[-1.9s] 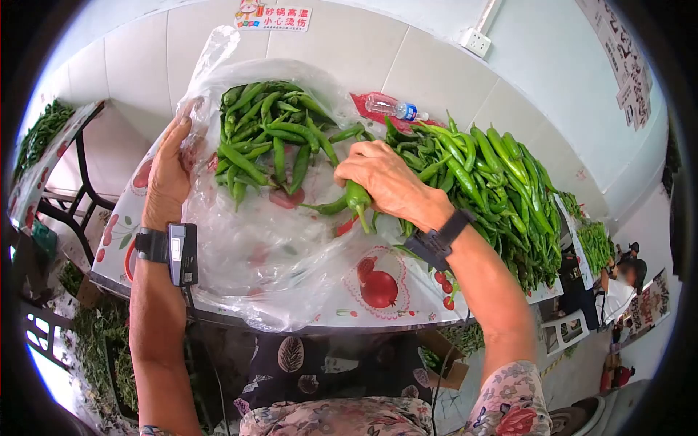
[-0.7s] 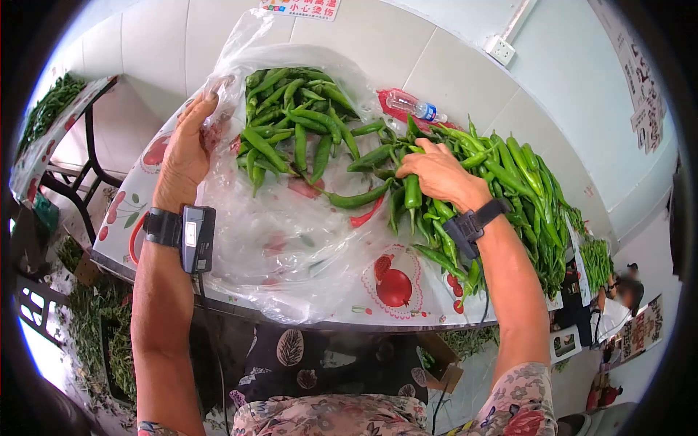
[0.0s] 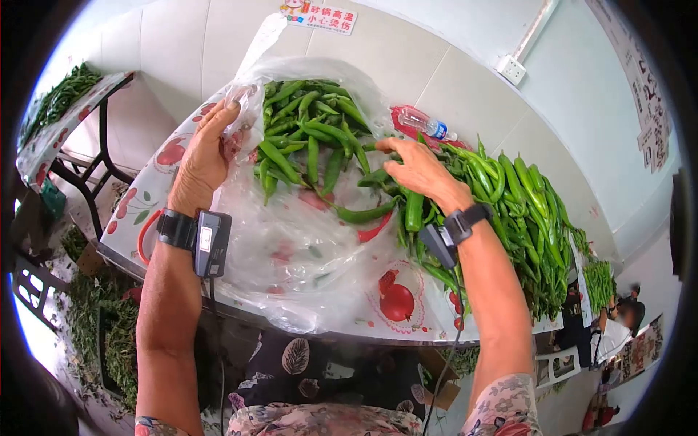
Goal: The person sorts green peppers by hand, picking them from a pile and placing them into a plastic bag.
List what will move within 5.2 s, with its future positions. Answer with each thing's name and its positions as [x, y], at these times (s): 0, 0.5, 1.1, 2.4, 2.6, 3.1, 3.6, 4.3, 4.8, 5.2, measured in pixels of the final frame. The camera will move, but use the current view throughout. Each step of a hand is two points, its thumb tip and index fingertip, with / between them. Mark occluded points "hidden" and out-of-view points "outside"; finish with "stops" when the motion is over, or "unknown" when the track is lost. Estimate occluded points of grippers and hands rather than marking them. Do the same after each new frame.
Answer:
long slender green pepper: [328, 132] [323, 129] [327, 139] [434, 175] [434, 175] [434, 175] hidden hidden hidden hidden
short dark green pepper: [374, 178] [374, 178] [374, 178] [374, 178] [374, 178] [367, 180] [391, 146] [442, 164] [447, 160] [447, 160]
curved green pepper: [364, 214] [364, 214] [364, 214] [364, 214] [364, 214] [364, 214] [364, 214] [364, 214] [345, 212] [343, 195]
right hand: [393, 165]/[385, 147] [336, 155]/[339, 126] [337, 160]/[338, 149] [434, 163]/[434, 153] [435, 155]/[432, 149] [370, 183]/[356, 169] [392, 146]/[390, 134] [442, 171]/[441, 152] [370, 211]/[352, 199] [372, 194]/[353, 182]

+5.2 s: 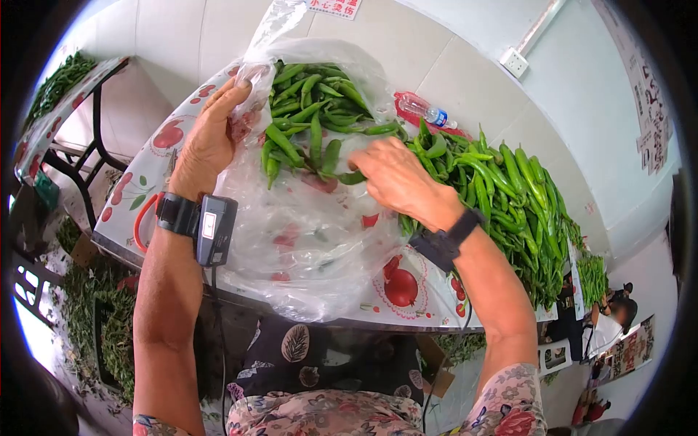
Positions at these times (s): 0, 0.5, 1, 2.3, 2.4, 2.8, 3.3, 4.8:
curved green pepper: [352, 178] [318, 169] [378, 162] hidden hidden hidden hidden hidden
broad dark green pepper: [330, 157] [323, 154] [386, 156] hidden hidden hidden hidden hidden
left hand: [244, 82]/[256, 73] [241, 84]/[256, 77] [243, 87]/[256, 77] [242, 82]/[257, 77] [244, 85]/[261, 79] [246, 88]/[264, 80] [244, 87]/[257, 80] [223, 81]/[241, 70]
right hand: [377, 178]/[358, 165] [334, 173]/[317, 153] [374, 166]/[363, 149] [455, 260]/[449, 248] [450, 271]/[445, 260] [448, 253]/[445, 241] [427, 219]/[424, 200] [372, 174]/[358, 140]

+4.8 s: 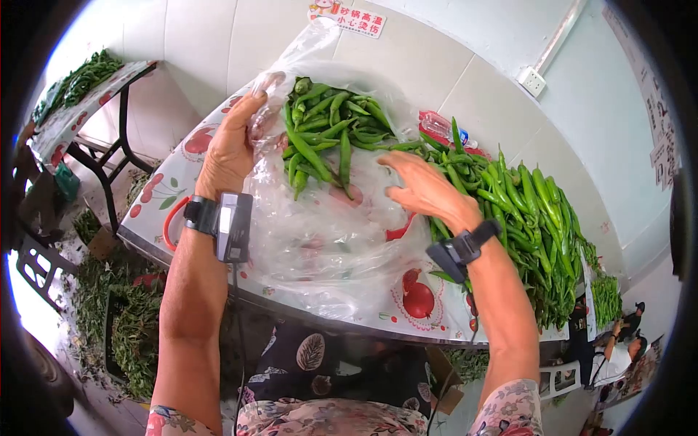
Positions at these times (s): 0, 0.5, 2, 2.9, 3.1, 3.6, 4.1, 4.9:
clear plastic bag: [329, 198] [326, 201] [344, 200] [347, 198] [345, 199] [336, 201] [325, 201] [330, 197]
handful of green peppers: [311, 156] [308, 151] [392, 179] [489, 173] [488, 174] [480, 169] [482, 178] hidden
small bunch of green peppers: hidden hidden [312, 184] [312, 184] [312, 184] [312, 184] [305, 181] [369, 173]
left hand: [261, 95]/[277, 85] [258, 93]/[275, 85] [271, 98]/[291, 89] [270, 98]/[287, 90] [268, 97]/[285, 89] [264, 96]/[280, 86] [261, 95]/[278, 89] [253, 99]/[268, 88]
right hand: [396, 191]/[384, 158] [309, 176]/[317, 140] [405, 203]/[408, 178] [493, 185]/[503, 172] [492, 188]/[502, 173] [480, 173]/[486, 157] [306, 194]/[303, 165] [376, 189]/[370, 164]

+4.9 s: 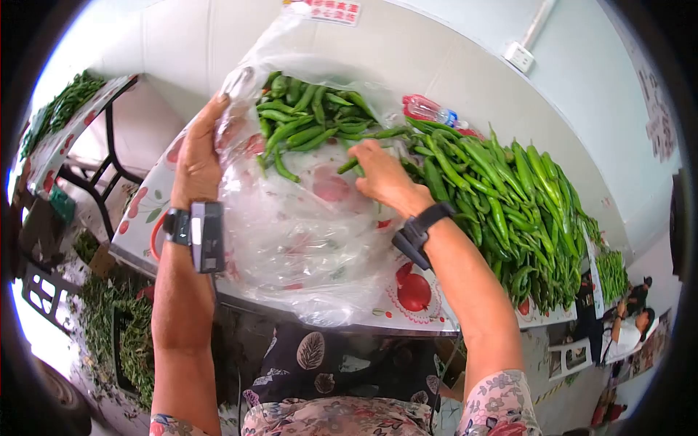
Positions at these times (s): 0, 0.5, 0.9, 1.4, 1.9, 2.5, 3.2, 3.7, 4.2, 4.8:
clear plastic bag: [309, 194] [324, 191] [319, 192] [321, 192] [320, 195] [301, 193] [294, 177] [300, 182] stops
small bunch of green peppers: [353, 163] [416, 135] [487, 144] [485, 144] [477, 139] hidden hidden hidden hidden hidden
bunch of long green peppers: hidden hidden hidden hidden hidden [290, 127] [281, 114] [300, 115] [305, 112] [322, 118]
left hand: [218, 103]/[234, 90] [227, 98]/[250, 89] [222, 98]/[241, 89] [225, 98]/[244, 92] [224, 98]/[245, 92] [198, 93]/[223, 86] [194, 94]/[215, 86] [202, 97]/[232, 81] stops
right hand: [363, 180]/[354, 154] [427, 154]/[421, 129] [499, 160]/[497, 136] [493, 158]/[491, 145] [493, 151]/[493, 140] [330, 154]/[328, 138] [272, 148]/[271, 104] [281, 153]/[296, 127] [280, 143]/[293, 125] [314, 156]/[325, 148]

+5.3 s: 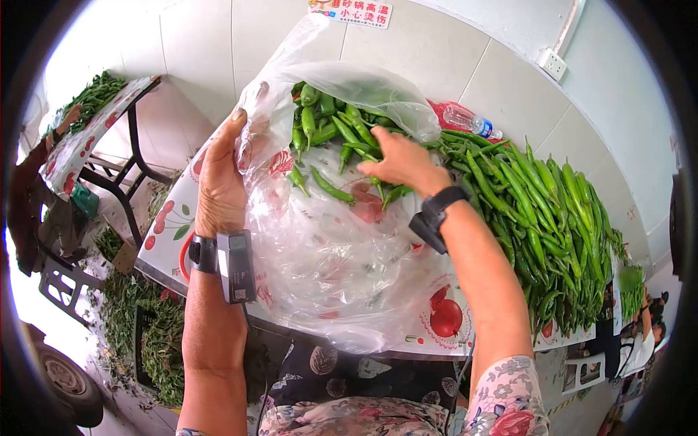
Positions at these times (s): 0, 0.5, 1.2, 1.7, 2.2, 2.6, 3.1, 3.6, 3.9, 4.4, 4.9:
clear plastic bag: [340, 211] [341, 213] [344, 217] [345, 219] [345, 209] [360, 215] [361, 216] [361, 214] [362, 215] [356, 219] [350, 221]
bunch of long green peppers: [360, 140] [368, 154] [395, 186] [368, 192] [368, 186] [425, 177] [560, 151] [538, 169] [536, 174] [534, 177] hidden
left hand: [233, 117]/[264, 100] [240, 116]/[267, 101] [243, 116]/[269, 105] [246, 114]/[271, 102] [236, 154]/[239, 120] [247, 115]/[267, 107] [246, 125]/[262, 113] [254, 120]/[270, 107] [259, 118]/[278, 104] [252, 115]/[274, 106] [254, 115]/[278, 103]
right hand: [368, 164]/[380, 132] [390, 175]/[382, 148] [420, 185]/[426, 171] [391, 208]/[386, 171] [397, 207]/[388, 171] [446, 203]/[438, 163] [564, 170]/[569, 145] [542, 183]/[546, 156] [539, 186]/[542, 162] [537, 189]/[541, 166] [478, 170]/[473, 144]

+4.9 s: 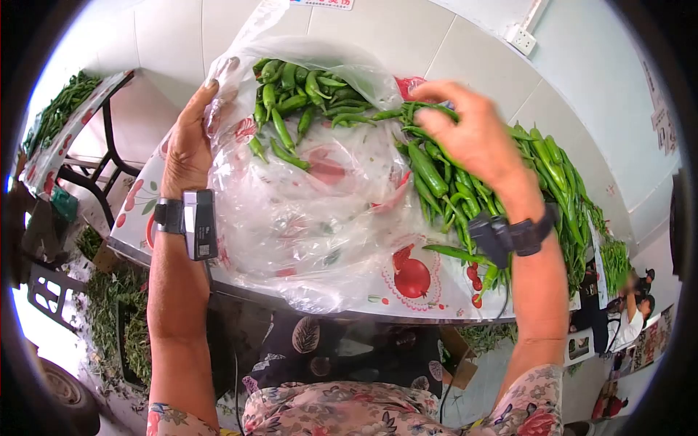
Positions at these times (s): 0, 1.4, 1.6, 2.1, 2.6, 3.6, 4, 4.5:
pair of slim green peppers: [286, 145] [316, 151] [339, 151] [506, 95] [510, 132] hidden hidden hidden
right hand: [426, 115]/[420, 93] [357, 167]/[340, 143] [386, 174]/[370, 150] [527, 127]/[523, 111] [512, 136]/[513, 127] [442, 198]/[431, 178] [441, 195]/[433, 179] [414, 169]/[407, 169]

